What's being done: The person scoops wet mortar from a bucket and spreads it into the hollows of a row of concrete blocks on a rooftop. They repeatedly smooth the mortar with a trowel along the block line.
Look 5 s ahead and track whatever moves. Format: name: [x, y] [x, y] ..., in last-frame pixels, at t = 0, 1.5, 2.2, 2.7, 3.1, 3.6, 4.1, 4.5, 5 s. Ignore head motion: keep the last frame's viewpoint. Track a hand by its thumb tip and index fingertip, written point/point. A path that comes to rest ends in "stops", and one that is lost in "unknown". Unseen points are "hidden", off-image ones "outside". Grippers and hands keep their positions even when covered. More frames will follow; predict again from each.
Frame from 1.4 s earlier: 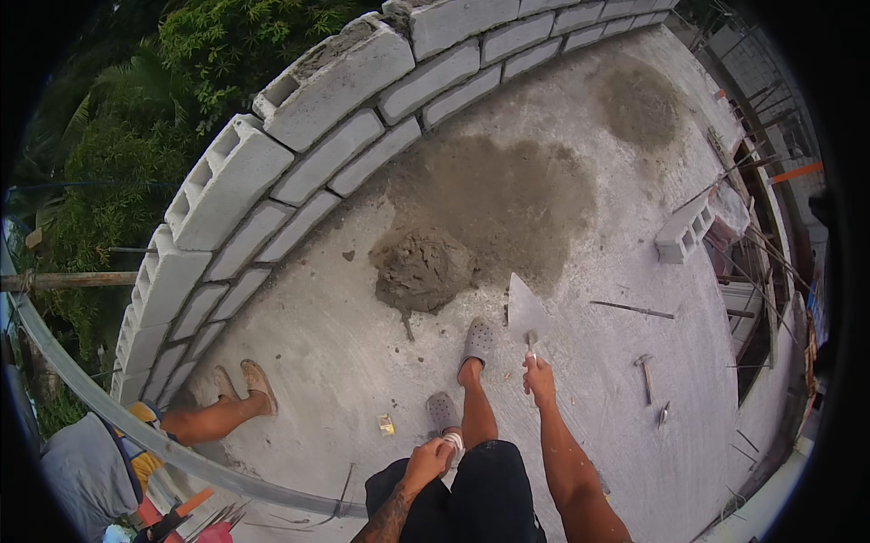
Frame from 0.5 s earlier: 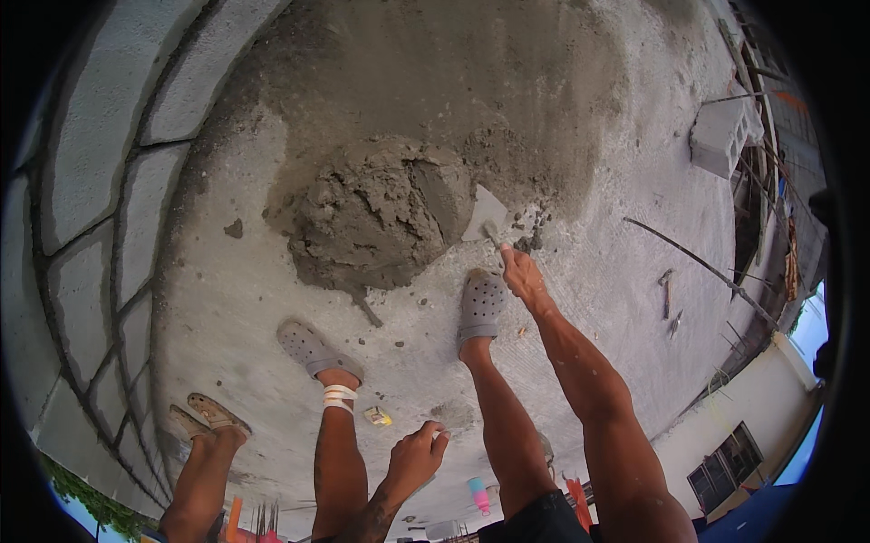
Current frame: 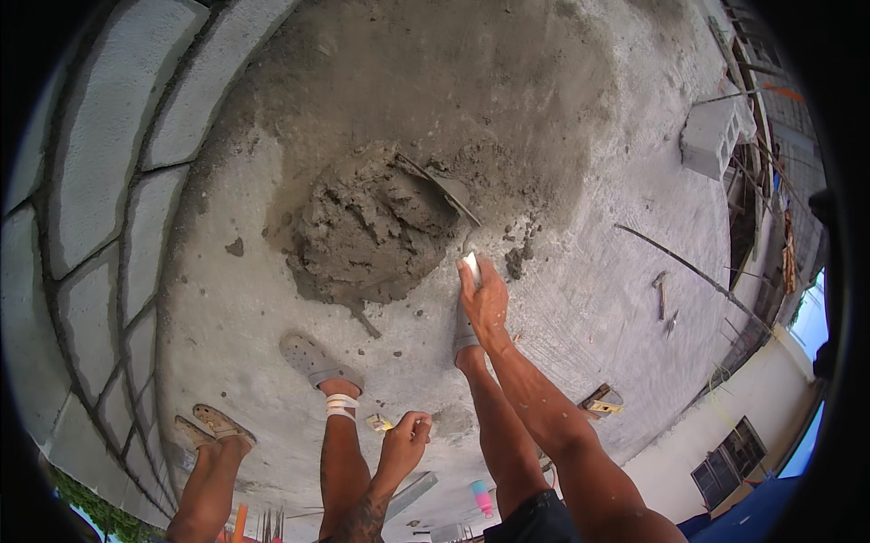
steel trowel with white handle: [457, 208] [364, 327] hidden hidden hidden hidden hidden hidden hidden
left hand: [429, 421]/[428, 419] [402, 444]/[400, 437] [305, 479]/[312, 476] [257, 476]/[264, 471] [255, 488]/[263, 481] [278, 515]/[286, 504] [298, 514]/[301, 497] [205, 488]/[211, 479] [211, 474]/[218, 468]
right hand: [466, 265]/[474, 260] [442, 371]/[535, 341] unknown

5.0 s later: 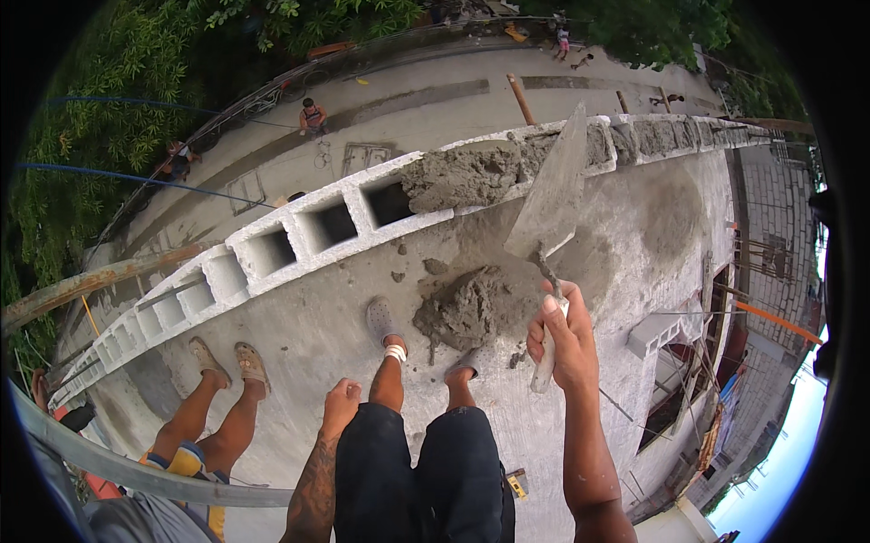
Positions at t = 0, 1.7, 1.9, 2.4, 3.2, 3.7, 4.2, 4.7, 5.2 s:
steel trowel with white handle: [546, 217] [475, 253] [463, 224] [482, 240] [607, 177] [561, 183] [509, 163] [527, 205] [503, 186]
left hand: [357, 387]/[357, 387] [393, 395]/[393, 396] [393, 394]/[393, 394] [381, 393]/[383, 394] [372, 394]/[375, 395] [370, 396]/[372, 398] [360, 395]/[362, 397] [365, 390]/[367, 391] [380, 388]/[382, 390]
right hand: [551, 304]/[543, 295] [526, 284]/[528, 280] [513, 276]/[513, 286] [534, 272]/[535, 273] [623, 253]/[629, 217] [619, 249]/[607, 217] [540, 233]/[543, 208] [558, 235]/[540, 248] [508, 252]/[517, 237]

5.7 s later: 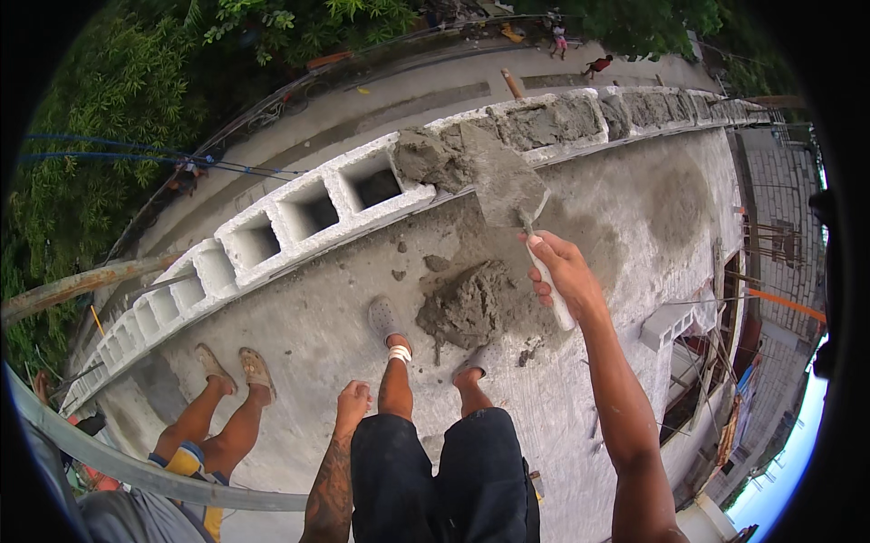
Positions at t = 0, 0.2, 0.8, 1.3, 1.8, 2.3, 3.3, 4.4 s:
steel trowel with white handle: [513, 194] [466, 156] [412, 226] [483, 223] [534, 356] [538, 309] [518, 354] [504, 317]
left hand: [366, 387]/[368, 388] [367, 389]/[370, 390] [375, 385]/[379, 388] [378, 380]/[380, 383] [404, 394]/[404, 395] [439, 449]/[433, 447] [455, 419]/[454, 417] [460, 403]/[462, 401]
right hand: [534, 233]/[523, 244] [478, 221]/[486, 210] [382, 299]/[408, 274] [468, 312]/[477, 290] [512, 378]/[512, 381] [515, 327]/[520, 329] [491, 347]/[491, 353] [493, 340]/[494, 346]

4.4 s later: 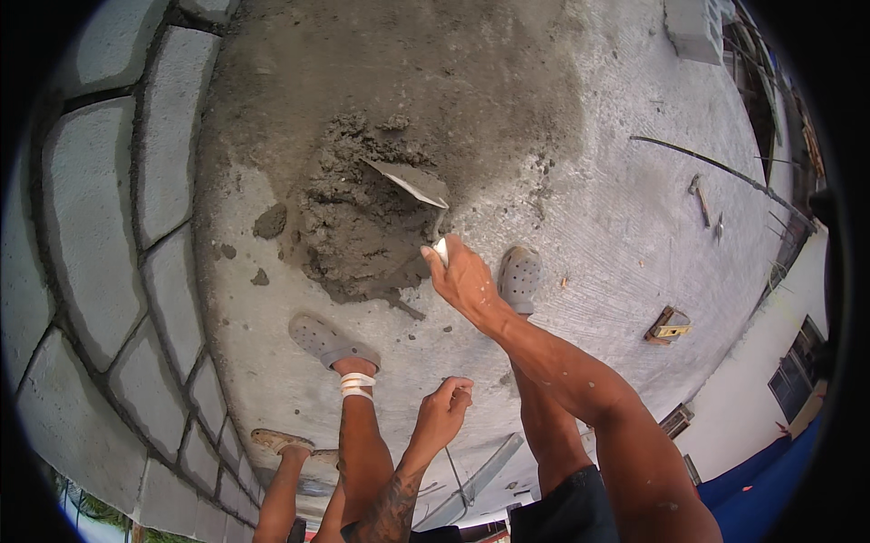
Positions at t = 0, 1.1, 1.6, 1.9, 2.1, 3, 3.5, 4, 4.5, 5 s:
steel trowel with white handle: [426, 194] [413, 210] [192, 317] hidden hidden hidden hidden hidden hidden [182, 371]
left hand: [464, 392]/[468, 382] [451, 391]/[457, 378] [461, 363]/[461, 350] [460, 356]/[461, 343] [457, 355]/[459, 340] [431, 362]/[431, 344] [426, 359]/[427, 342] [431, 356]/[435, 344] [437, 354]/[438, 341] [433, 375]/[432, 360]
right hand: [438, 251]/[455, 251] [439, 211]/[458, 239] [82, 411]/[477, 337] unknown

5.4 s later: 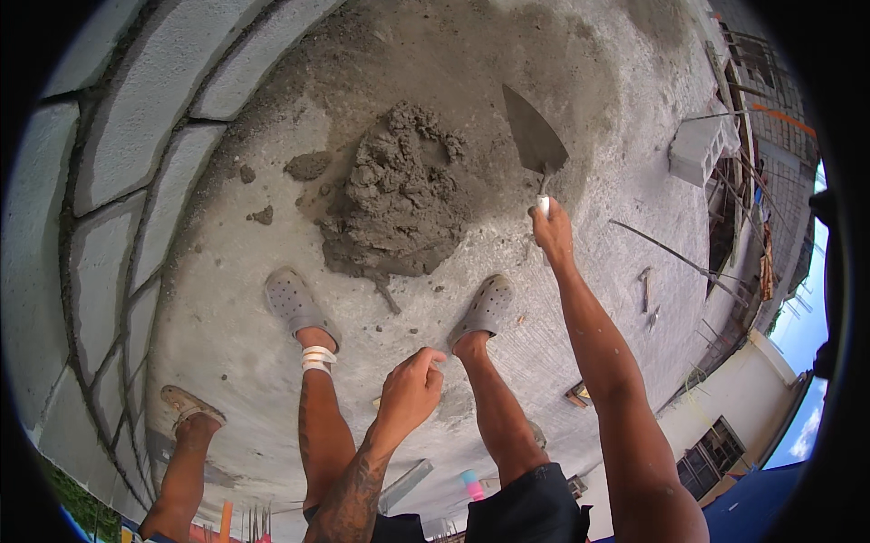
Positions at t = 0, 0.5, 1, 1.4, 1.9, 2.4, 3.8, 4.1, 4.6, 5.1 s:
steel trowel with white handle: [541, 147] [448, 261] [452, 214] [497, 243] [440, 213] [506, 219] hidden hidden hidden hidden
left hand: [435, 370]/[438, 356] [446, 388]/[454, 374] [436, 371]/[445, 359] [440, 368]/[444, 356] [444, 383]/[453, 370] [413, 362]/[414, 349] [238, 453]/[235, 439] [238, 450]/[234, 435] [213, 472]/[208, 458] [222, 476]/[220, 464]
right hand: [534, 211]/[539, 212] [444, 282]/[445, 291] [442, 260]/[447, 264] [502, 286]/[499, 297] [452, 229]/[448, 249] [551, 246]/[560, 266] unknown

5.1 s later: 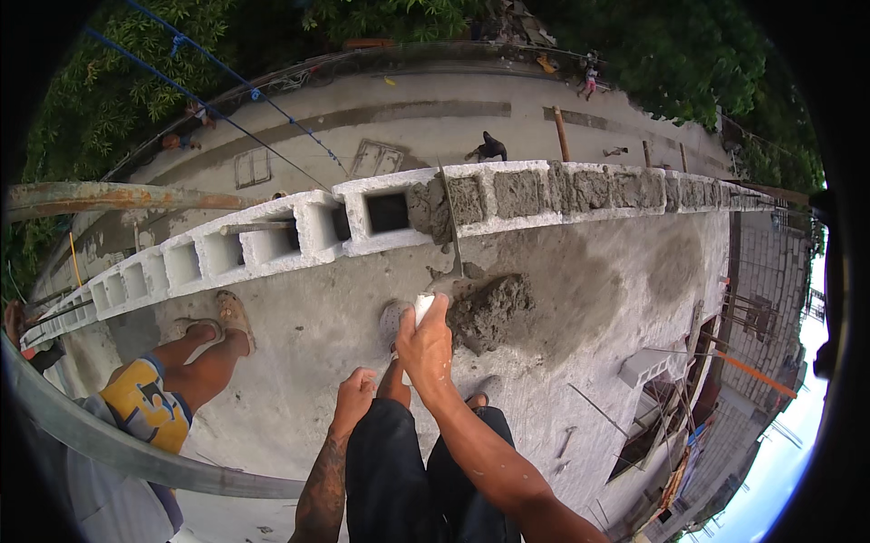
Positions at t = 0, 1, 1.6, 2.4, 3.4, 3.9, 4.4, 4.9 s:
steel trowel with white handle: [453, 238] [540, 321] [413, 296] [481, 299] [520, 300] [545, 314] [511, 290] [514, 308]
left hand: [368, 382]/[372, 375] [454, 389]/[454, 382] [477, 410]/[475, 403] [470, 402]/[467, 396] [490, 399]/[491, 390] [485, 392]/[487, 384] [487, 396]/[490, 387] [481, 399]/[483, 390]
right hand: [415, 312]/[437, 302] [540, 356]/[544, 352] [426, 319]/[431, 317] [486, 324]/[483, 333] [524, 328]/[529, 323] [552, 334]/[552, 338] [522, 306]/[524, 310] [526, 319]/[525, 325]

